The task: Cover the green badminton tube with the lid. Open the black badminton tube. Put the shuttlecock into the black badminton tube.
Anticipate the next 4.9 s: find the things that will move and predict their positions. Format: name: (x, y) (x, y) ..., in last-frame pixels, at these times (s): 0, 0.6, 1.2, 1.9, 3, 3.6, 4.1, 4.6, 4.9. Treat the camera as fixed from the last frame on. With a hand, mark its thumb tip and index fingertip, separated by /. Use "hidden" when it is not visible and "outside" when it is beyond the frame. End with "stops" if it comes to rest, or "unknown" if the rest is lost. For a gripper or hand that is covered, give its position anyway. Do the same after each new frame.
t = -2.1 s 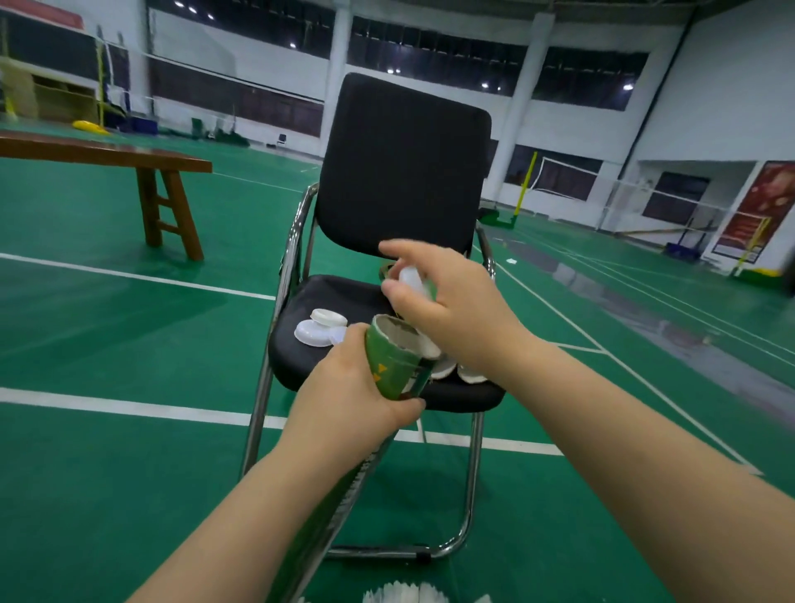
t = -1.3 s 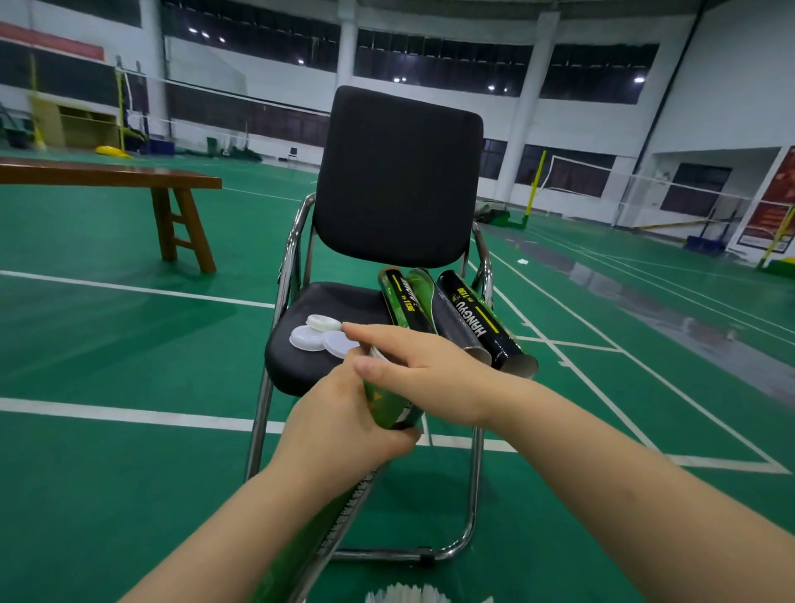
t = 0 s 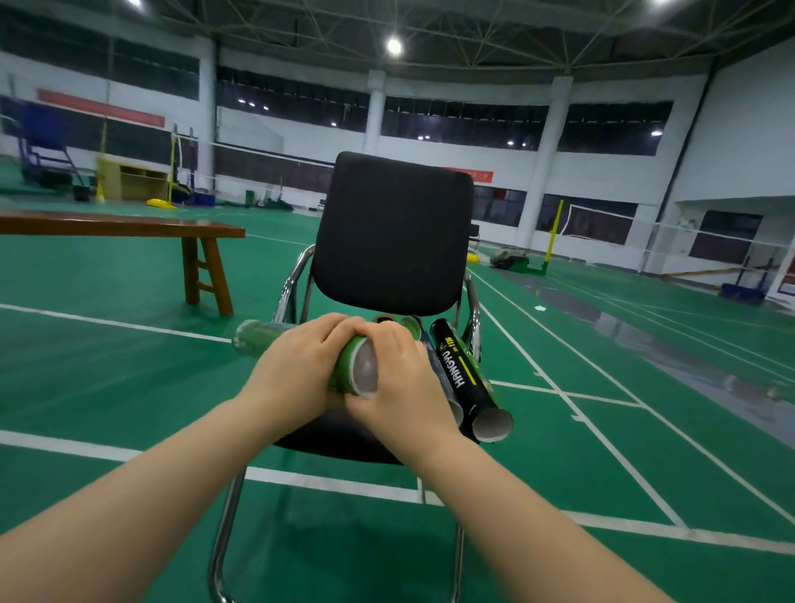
green badminton tube: (298, 351) (361, 354) (376, 384) stops
translucent white tube lid: (364, 367) (367, 397) (369, 417) stops
black badminton tube: (400, 326) (400, 326) (390, 358) (334, 352) outside outside outside outside outside
left hand: (347, 405)/(359, 332) (347, 406)/(349, 353) (343, 432)/(353, 365) (405, 417)/(412, 324) outside outside outside outside outside
right hand: (346, 386)/(352, 325) (354, 396)/(349, 374) (386, 464)/(391, 406) (394, 416)/(400, 350) outside outside outside outside outside

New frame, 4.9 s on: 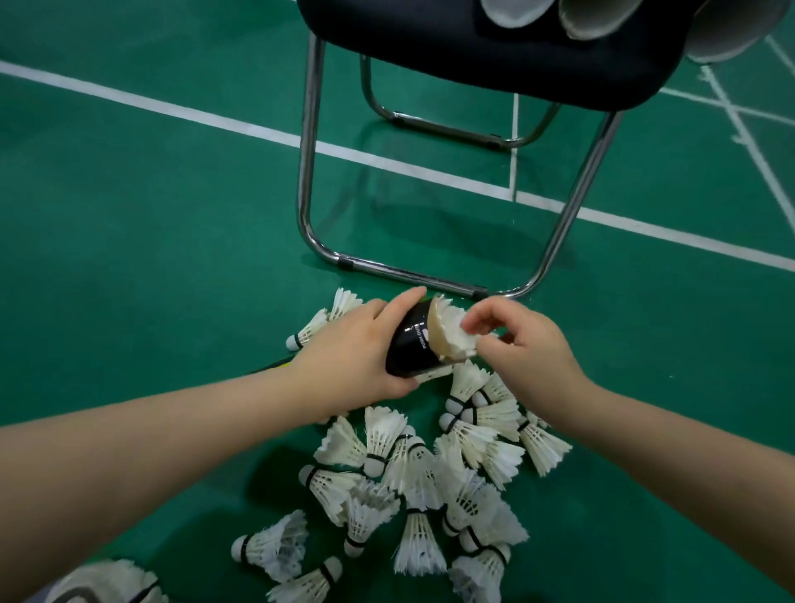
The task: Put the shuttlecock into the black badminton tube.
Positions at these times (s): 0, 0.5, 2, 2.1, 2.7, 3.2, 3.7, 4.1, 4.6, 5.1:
black badminton tube: (342, 361) (297, 365) (296, 366) (284, 371) (259, 359) (279, 362) (322, 381) (300, 426) (295, 411) (294, 410)
white feather shuttlecock: (383, 436) (383, 436) (383, 436) (383, 436) (383, 436) (388, 384) (411, 351) hidden hidden hidden
left hand: (424, 376)/(426, 272) (404, 378)/(421, 290) (371, 366)/(372, 293) (378, 373)/(383, 297) (328, 358)/(327, 286) (337, 366)/(338, 293) (377, 395)/(383, 310) (392, 416)/(396, 323) (374, 430)/(399, 341) (356, 428)/(373, 339)
right hand: (477, 337)/(460, 327) (420, 395)/(420, 385) (405, 362)/(376, 359) (403, 384)/(385, 380) (385, 398)/(387, 393) (402, 363)/(401, 372) (421, 339)/(419, 353) (410, 343)/(391, 376) (421, 392)/(413, 415) (424, 437)/(418, 449)

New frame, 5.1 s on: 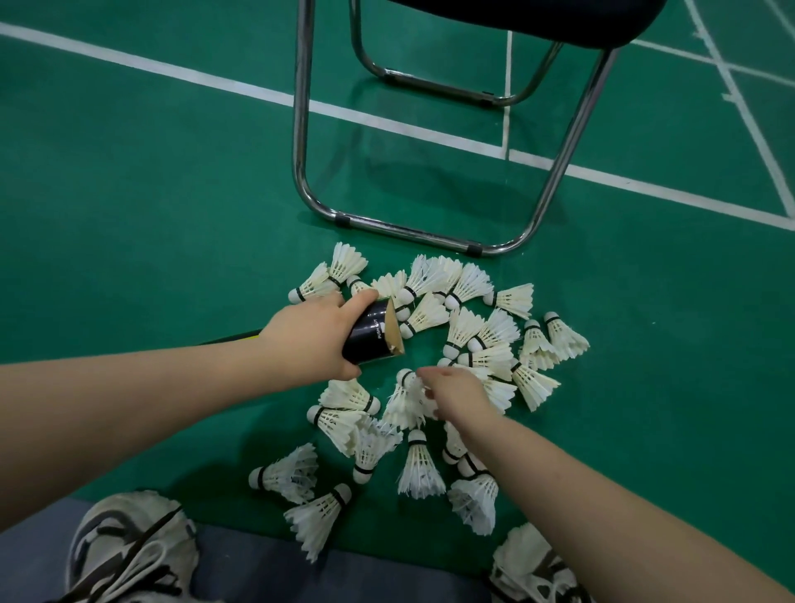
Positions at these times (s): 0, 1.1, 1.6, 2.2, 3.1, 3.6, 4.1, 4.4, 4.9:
black badminton tube: (304, 344) (302, 338) (302, 337) (306, 336) (357, 342) (359, 342) (345, 342) (354, 343) (363, 346)
white feather shuttlecock: (405, 399) (412, 362) (427, 340) (419, 315) hidden hidden hidden hidden hidden
white feather shuttlecock: (488, 362) (488, 362) hidden hidden (458, 345) (453, 340) (455, 319) hidden hidden
left hand: (362, 361)/(376, 279) (367, 354)/(374, 278) (366, 351)/(374, 276) (369, 350)/(377, 275) (403, 357)/(412, 291) (404, 358)/(410, 296) (393, 358)/(398, 296) (403, 357)/(409, 289) (421, 357)/(427, 288)
right hand: (425, 372)/(419, 384) (410, 368)/(412, 348) (441, 337)/(446, 334) (434, 309)/(431, 294) (481, 329)/(473, 329) (459, 331)/(459, 344) (473, 313)/(466, 325) (418, 307)/(407, 326) (455, 294)/(449, 312)

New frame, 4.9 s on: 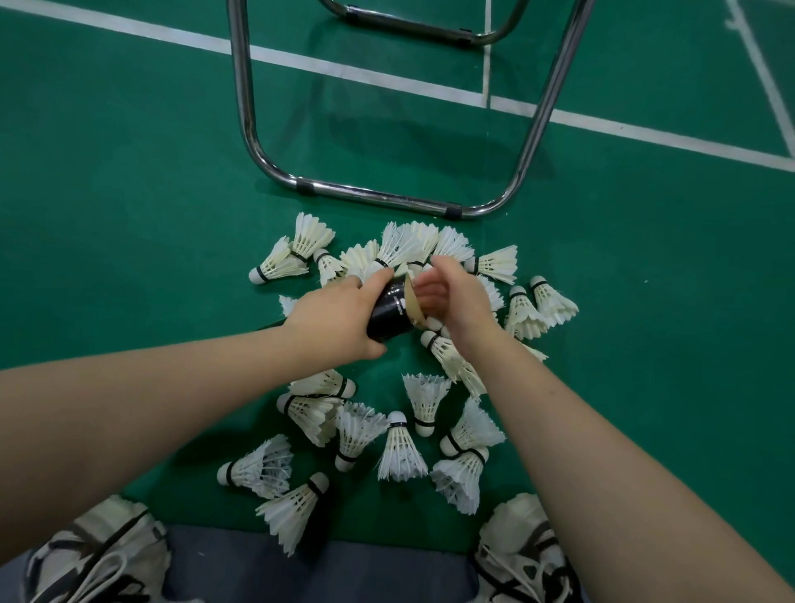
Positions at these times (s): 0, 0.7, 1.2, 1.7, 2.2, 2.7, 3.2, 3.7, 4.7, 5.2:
black badminton tube: (323, 331) (328, 342) (320, 337) (315, 341) (306, 342) (328, 350) (325, 346) (320, 349) (340, 331) (329, 314)
white feather shuttlecock: (445, 352) (440, 339) (429, 309) hidden hidden hidden hidden hidden hidden hidden
white feather shuttlecock: (471, 378) (471, 378) (471, 378) (471, 378) (469, 372) (467, 367) (470, 338) hidden hidden hidden
white feather shuttlecock: hidden hidden hidden hidden (485, 331) (485, 331) (485, 331) (485, 331) (472, 329) (463, 266)
left hand: (388, 339)/(392, 261) (383, 355)/(388, 282) (375, 348)/(378, 274) (383, 356)/(394, 282) (386, 360)/(404, 288) (399, 368)/(414, 295) (396, 362)/(410, 289) (393, 366)/(405, 292) (400, 349)/(405, 269) (391, 332)/(392, 252)
right hand: (423, 266)/(415, 287) (457, 325)/(463, 318) (444, 306)/(449, 297) (393, 293)/(375, 322) (431, 293)/(407, 325) (462, 361)/(482, 381) (471, 337)/(467, 332) (407, 356)/(395, 346) (471, 328)/(493, 320) (484, 262)/(486, 269)

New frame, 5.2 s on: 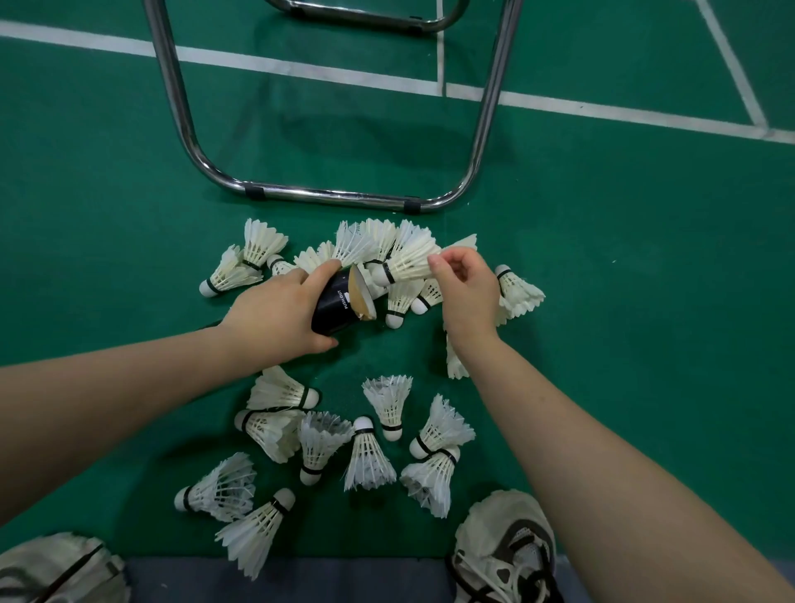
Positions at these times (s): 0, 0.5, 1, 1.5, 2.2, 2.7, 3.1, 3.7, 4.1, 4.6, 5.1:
black badminton tube: (273, 323) (239, 317) (165, 352) (224, 329) (243, 332) (190, 352) (180, 351) (169, 348) (123, 338) (124, 341) (159, 327)
white feather shuttlecock: (368, 458) (368, 458) (368, 458) (368, 458) (368, 458) (362, 441) (356, 427) (324, 405) (294, 385) stops
white feather shuttlecock: (282, 392) (282, 392) (282, 392) (282, 392) (282, 392) (282, 392) (282, 392) (282, 392) (262, 393) (300, 352) (312, 291)
left hand: (343, 336)/(337, 252) (324, 318)/(310, 229) (307, 365)/(315, 268) (295, 334)/(288, 246) (316, 342)/(313, 249) (273, 359)/(263, 259) (264, 357)/(252, 257) (255, 355)/(239, 254) (218, 334)/(187, 237) (207, 336)/(182, 245) (243, 325)/(219, 234)
right hand: (431, 256)/(432, 263) (321, 295)/(320, 287) (291, 381)/(287, 335) (410, 254)/(402, 269) (368, 372)/(380, 355) (314, 493)/(315, 415) (380, 411)/(358, 381) (280, 393)/(272, 349) (248, 407)/(251, 378) (286, 340)/(310, 361) (323, 252)/(324, 289)

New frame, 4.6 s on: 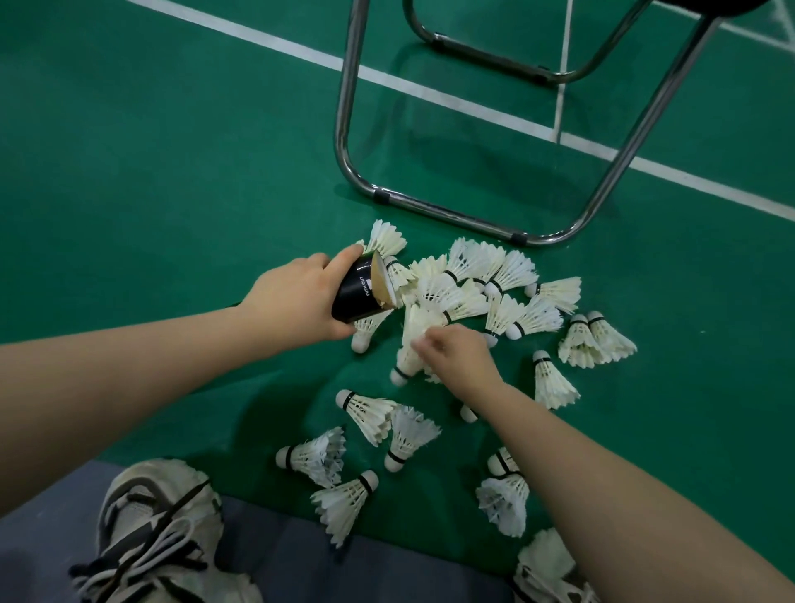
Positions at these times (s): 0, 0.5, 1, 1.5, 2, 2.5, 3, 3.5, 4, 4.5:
black badminton tube: (296, 307) (328, 302) (339, 304) (306, 315) (307, 295) (303, 301) (317, 309) (317, 308) (290, 296) (297, 291)
white feather shuttlecock: (414, 351) (457, 300) (447, 273) hidden hidden hidden hidden hidden hidden hidden
white feather shuttlecock: hidden (438, 345) (438, 345) (438, 345) (418, 338) (414, 328) (417, 263) hidden hidden hidden
left hand: (360, 318)/(359, 236) (393, 316)/(392, 234) (406, 318)/(409, 233) (414, 325)/(425, 243) (371, 306)/(371, 226) (364, 311)/(365, 232) (379, 320)/(380, 242) (394, 324)/(401, 240) (349, 305)/(349, 230) (353, 297)/(350, 223)
right hand: (412, 337)/(432, 361) (494, 269)/(479, 301) (468, 261)/(441, 283) (399, 335)/(388, 326) (432, 323)/(430, 311) (422, 315)/(425, 320) (430, 253)/(421, 267) (375, 315)/(365, 309) (447, 264)/(440, 262) (404, 283)/(401, 256)

